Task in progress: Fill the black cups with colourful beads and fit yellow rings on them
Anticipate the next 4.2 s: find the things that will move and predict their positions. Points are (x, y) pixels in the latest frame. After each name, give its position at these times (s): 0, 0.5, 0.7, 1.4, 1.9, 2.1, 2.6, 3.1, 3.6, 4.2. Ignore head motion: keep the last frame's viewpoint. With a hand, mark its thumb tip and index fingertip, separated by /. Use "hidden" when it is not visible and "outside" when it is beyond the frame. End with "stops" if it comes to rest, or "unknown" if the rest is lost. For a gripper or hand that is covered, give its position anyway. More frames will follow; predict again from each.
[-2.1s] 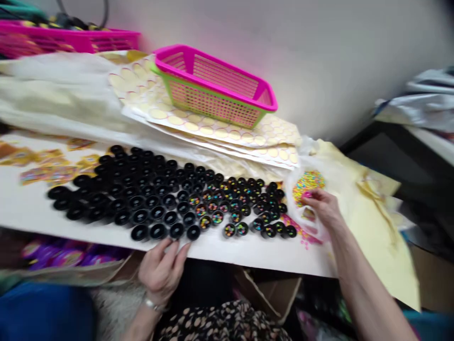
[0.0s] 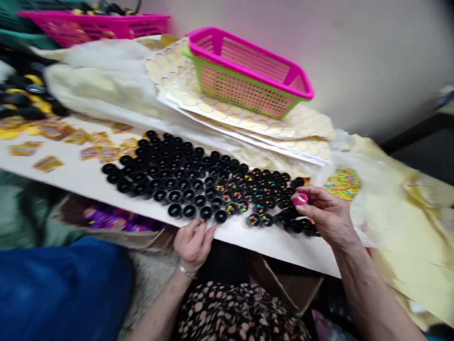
small pink scoop cap: (300, 200) (224, 217) (223, 217) (283, 192) (319, 189) (330, 193) (263, 194) (215, 200) (274, 182) (321, 190)
right hand: (294, 208)/(295, 192) (232, 219)/(226, 224) (234, 219)/(225, 222) (282, 199)/(280, 190) (321, 200)/(318, 200) (325, 196)/(327, 193) (263, 200)/(261, 194) (221, 204)/(222, 207) (273, 185)/(268, 180) (318, 195)/(317, 192)

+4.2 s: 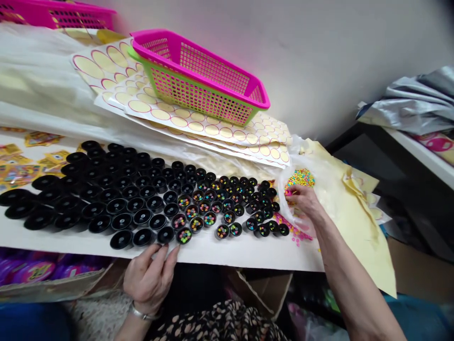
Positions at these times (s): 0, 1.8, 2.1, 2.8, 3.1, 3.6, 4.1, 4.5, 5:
small pink scoop cap: (288, 192) (290, 194) (291, 189) (211, 170) (193, 174) (202, 173) (297, 195) (295, 188) (294, 190)
left hand: (172, 248)/(167, 245) (160, 263)/(156, 259) (124, 250)/(117, 245) (119, 253)/(118, 244) (118, 255)/(119, 246) (118, 255)/(118, 246) (125, 249)/(121, 242) stops
right hand: (286, 197)/(284, 194) (288, 201)/(284, 198) (288, 194)/(291, 189) (211, 176)/(209, 174) (197, 178)/(192, 180) (205, 175)/(201, 178) (296, 197)/(295, 198) (292, 192)/(295, 188) (289, 190)/(290, 188)

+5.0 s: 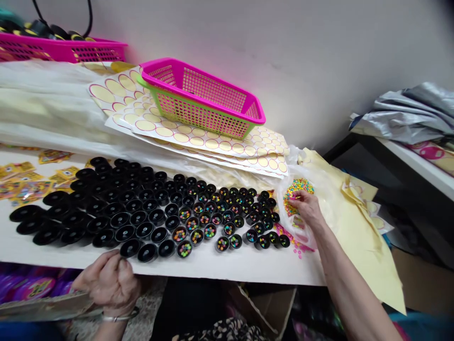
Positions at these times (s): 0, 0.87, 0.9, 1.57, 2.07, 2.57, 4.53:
small pink scoop cap: (293, 200) (188, 202) (187, 203) (296, 214) (293, 208) hidden (292, 200)
right hand: (288, 200)/(290, 198) (196, 203)/(195, 207) (196, 204)/(194, 207) (298, 217)/(295, 218) (291, 213)/(292, 208) unknown

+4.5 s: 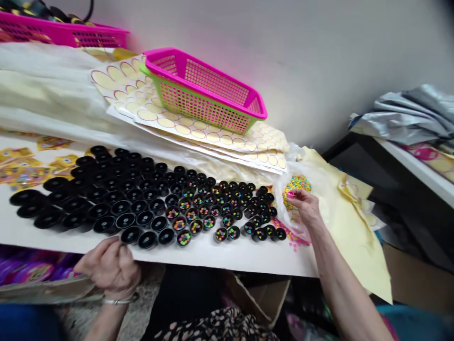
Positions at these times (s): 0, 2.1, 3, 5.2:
small pink scoop cap: (291, 195) (290, 197) (174, 201) (292, 199)
right hand: (287, 197)/(290, 194) (290, 200)/(291, 197) (184, 202)/(179, 208) (289, 203)/(287, 201)

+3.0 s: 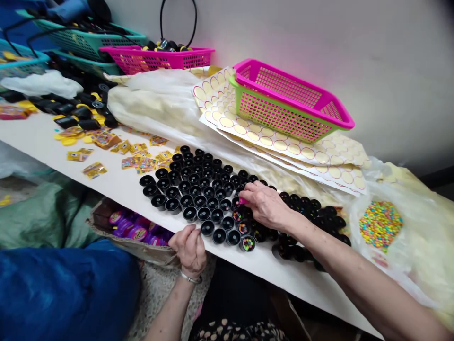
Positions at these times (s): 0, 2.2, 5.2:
small pink scoop cap: (243, 200) (373, 226) (378, 216)
right hand: (252, 203)/(247, 207) (368, 230)/(364, 227) (372, 218)/(377, 214)

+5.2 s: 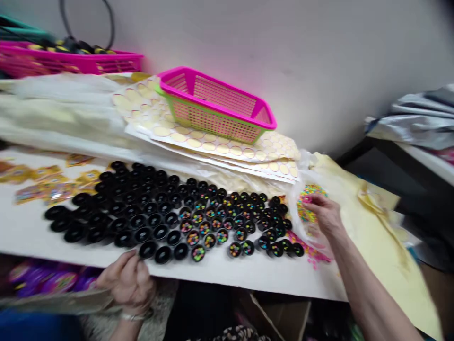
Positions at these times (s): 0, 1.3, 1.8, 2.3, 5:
small pink scoop cap: (307, 200) (245, 191) (300, 208) (302, 202) (308, 205)
right hand: (303, 202)/(307, 198) (246, 195)/(242, 193) (307, 218)/(305, 217) (297, 207)/(300, 202) (305, 207)/(308, 203)

